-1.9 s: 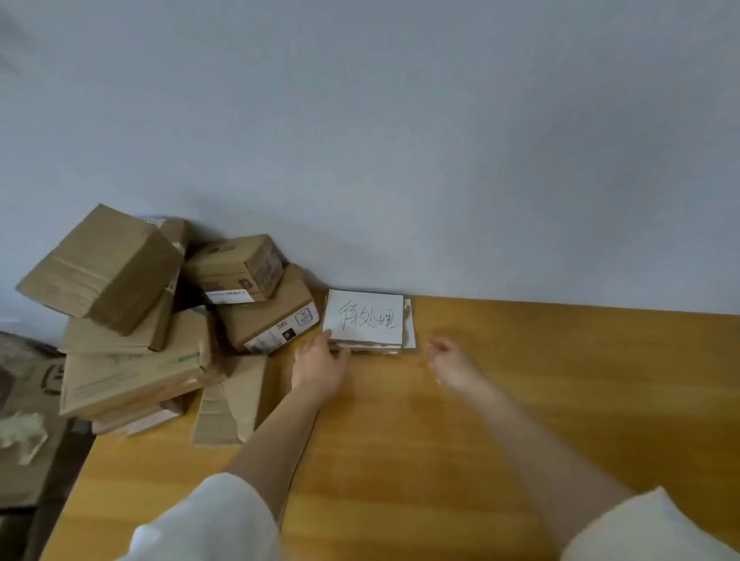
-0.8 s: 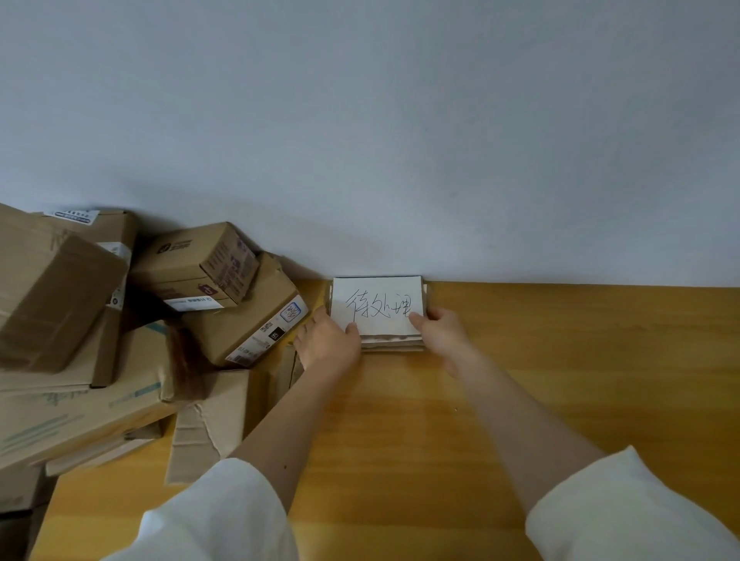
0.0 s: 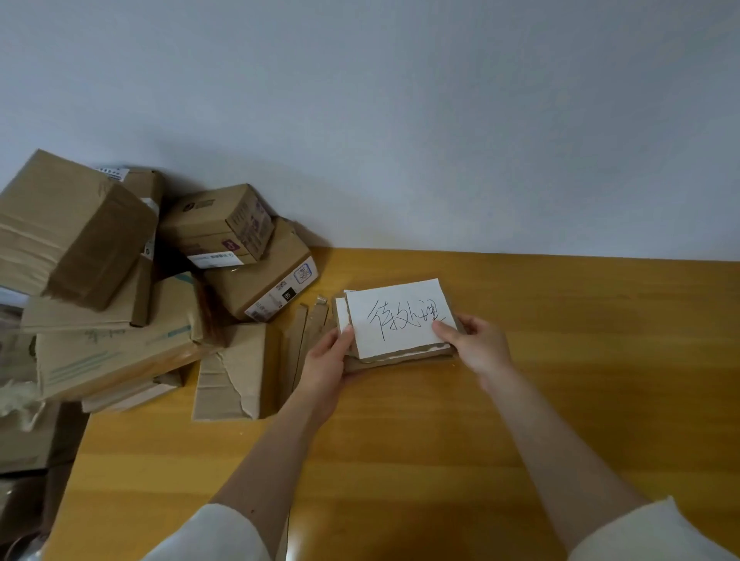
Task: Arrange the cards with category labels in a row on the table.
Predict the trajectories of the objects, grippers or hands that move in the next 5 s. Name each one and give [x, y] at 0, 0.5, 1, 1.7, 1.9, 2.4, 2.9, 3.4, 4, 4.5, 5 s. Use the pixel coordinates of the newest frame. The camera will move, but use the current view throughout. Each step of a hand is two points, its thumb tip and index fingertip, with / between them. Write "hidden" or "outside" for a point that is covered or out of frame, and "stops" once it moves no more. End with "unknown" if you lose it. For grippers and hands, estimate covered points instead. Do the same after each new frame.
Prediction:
white card labeled 待处理: [400, 317] [409, 283] [386, 278] stops
white card labeled 处理中: hidden [372, 367] [374, 373] [376, 357] [393, 354] [480, 374] [549, 359] [534, 303] [512, 292] [510, 284] [512, 279]
white card labeled 已完成: hidden hidden hidden hidden hidden hidden [508, 399] [479, 372] [481, 356] [483, 350] [532, 340]
left hand: [350, 330]/[360, 329] [331, 366]/[335, 363] [332, 362]/[340, 361] [332, 356]/[337, 352] [348, 355]/[352, 354] [418, 382]/[420, 373] [451, 396]/[444, 386] [418, 385]/[405, 374] [422, 367]/[414, 360] [426, 362]/[417, 354] [466, 355]/[458, 347]
right hand: [434, 323]/[445, 317] [438, 300]/[445, 302] [394, 296]/[392, 283] [401, 321]/[420, 312] [421, 371]/[439, 362] [522, 398]/[536, 385] [603, 377]/[609, 366] [576, 323]/[580, 310] [512, 315]/[502, 306] [510, 307]/[499, 297] [572, 324]/[565, 325]

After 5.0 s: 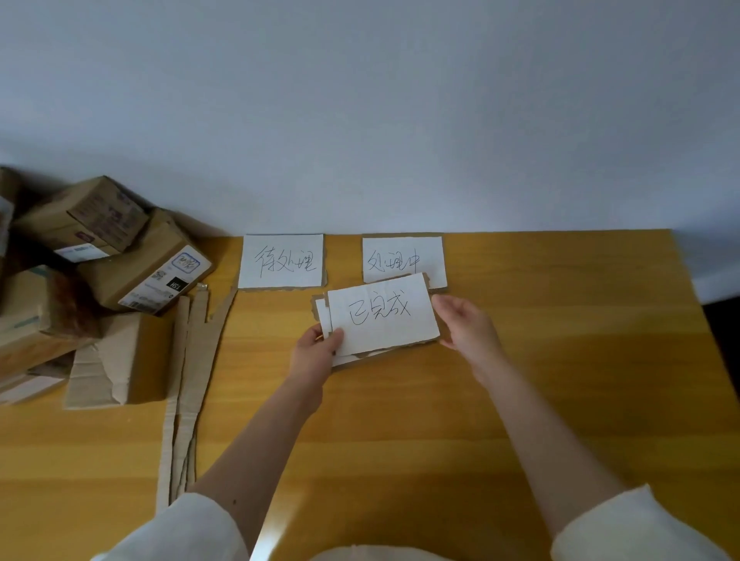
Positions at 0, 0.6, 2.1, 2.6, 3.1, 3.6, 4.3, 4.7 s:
white card labeled 已完成: [383, 313] [468, 320] [534, 272] [534, 256] [527, 255] stops
white card labeled 异常件: hidden hidden [432, 296] [438, 291] [458, 280] [587, 279] [624, 280] [625, 267]
left hand: [339, 333]/[338, 326] [412, 336]/[412, 332] [411, 292]/[419, 296] [416, 284]/[425, 287] [436, 282]/[442, 281] [525, 282]/[517, 263] [535, 294]/[534, 265] [531, 292]/[528, 266]
right hand: [433, 297]/[434, 299] [508, 340]/[515, 332] [530, 291]/[527, 278] [531, 268]/[529, 261] [543, 260]/[541, 266] [628, 289]/[654, 294] [654, 287]/[702, 276] [621, 278]/[645, 264]

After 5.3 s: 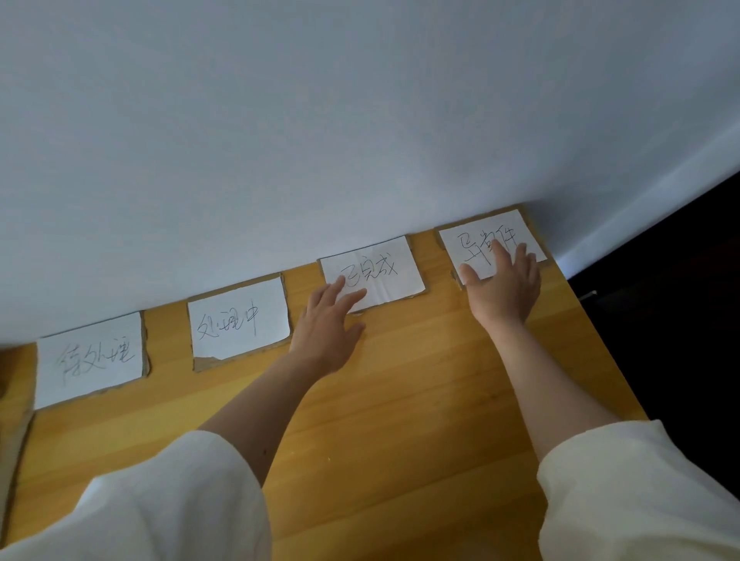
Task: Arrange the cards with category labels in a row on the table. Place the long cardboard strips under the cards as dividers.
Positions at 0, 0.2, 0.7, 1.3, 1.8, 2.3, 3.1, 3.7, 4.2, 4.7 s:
straight cardboard strip: outside outside outside outside outside outside outside [191, 544] [195, 536] [181, 539]
left hand: [363, 319]/[361, 284] [327, 357]/[329, 331] outside/[192, 528] outside outside outside outside outside outside outside
right hand: [465, 264]/[497, 242] [439, 293]/[459, 277] [238, 463]/[250, 458] outside outside outside outside outside/[161, 554] outside/[170, 542] outside

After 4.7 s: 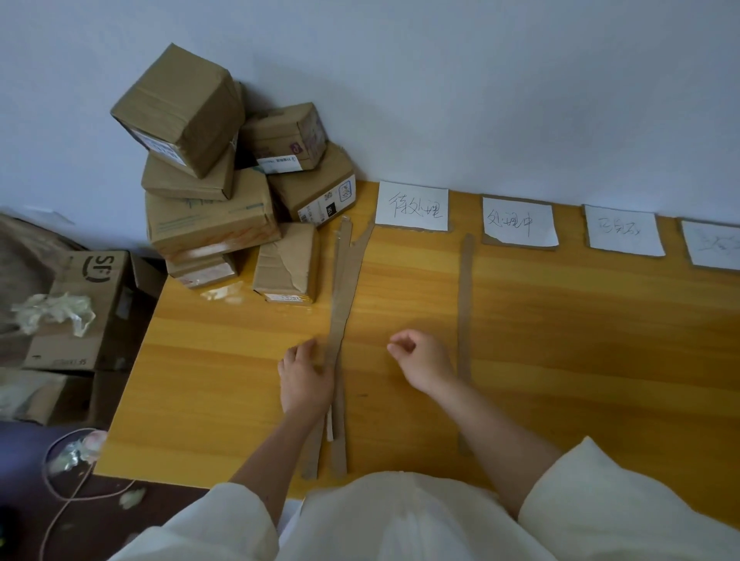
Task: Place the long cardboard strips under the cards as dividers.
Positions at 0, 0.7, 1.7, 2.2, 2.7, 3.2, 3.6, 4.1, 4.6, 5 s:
cardboard strip with wide pointed end: [335, 341] [333, 346] [455, 344] [585, 360] [590, 372] [586, 366] [583, 362] [579, 352] stops
left hand: [330, 362]/[311, 340] [310, 371]/[323, 357] [364, 367]/[363, 345] [475, 385]/[477, 358] [524, 396]/[522, 366] [531, 409]/[526, 372] [528, 412]/[525, 372] [526, 400]/[522, 373] [373, 398]/[354, 370] [342, 393]/[304, 368]
right hand: [391, 341]/[390, 340] [322, 349]/[340, 343] [451, 322]/[448, 315] [582, 355]/[568, 351] [588, 371]/[576, 368] [585, 378]/[582, 354] [582, 372]/[582, 348] [577, 357]/[584, 344] [409, 367]/[406, 366] [335, 354]/[347, 348]

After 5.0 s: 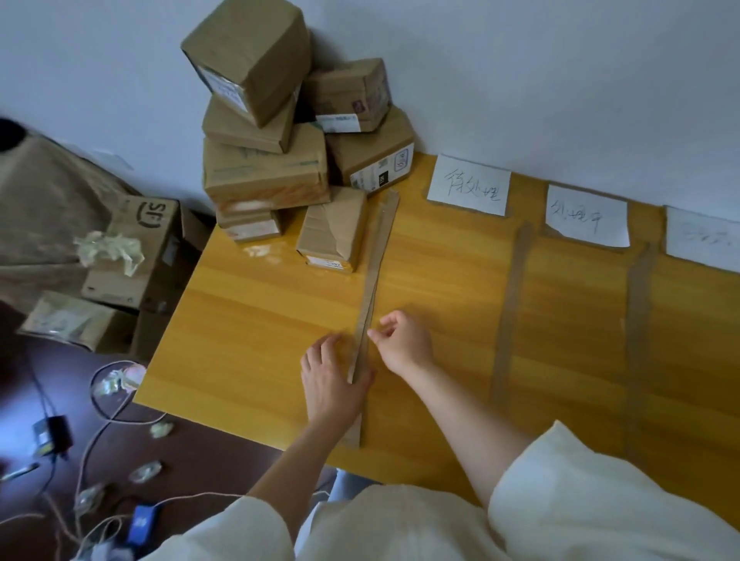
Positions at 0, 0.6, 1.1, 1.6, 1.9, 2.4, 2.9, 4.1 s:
short cardboard strip: [368, 298] [358, 305] [388, 307] [436, 322] [461, 331] [632, 359] outside outside
long narrow cardboard strip: [355, 422] [355, 422] [357, 326] [375, 323] stops
left hand: [372, 367]/[337, 336] [336, 343]/[329, 318] [344, 341]/[356, 306] [365, 341]/[376, 309] [369, 343]/[381, 316] [472, 379]/[485, 357] [610, 412]/[626, 382] [637, 429]/[627, 381]
right hand: [370, 327]/[382, 324] [353, 313]/[360, 329] [386, 311]/[390, 305] [436, 319]/[437, 311] [461, 320]/[460, 312] [638, 350]/[643, 339] outside outside

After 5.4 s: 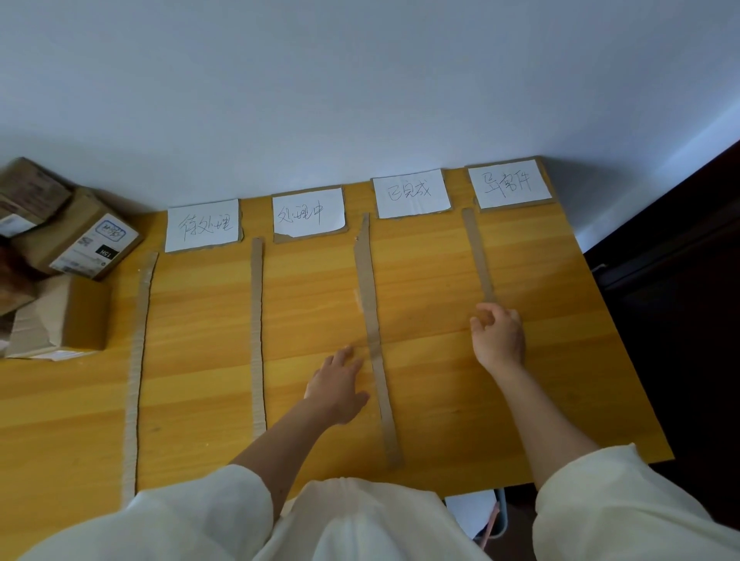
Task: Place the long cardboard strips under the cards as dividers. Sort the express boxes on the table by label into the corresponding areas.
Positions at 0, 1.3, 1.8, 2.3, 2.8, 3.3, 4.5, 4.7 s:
chunky brown box with barcode label: outside outside outside outside outside [10, 423] [65, 346] [81, 344]
left hand: [368, 390]/[361, 352] outside outside outside outside outside outside outside/[10, 344]
right hand: [475, 316]/[477, 309] outside/[3, 289] outside outside outside outside/[1, 430] [4, 411]/outside outside/[13, 346]

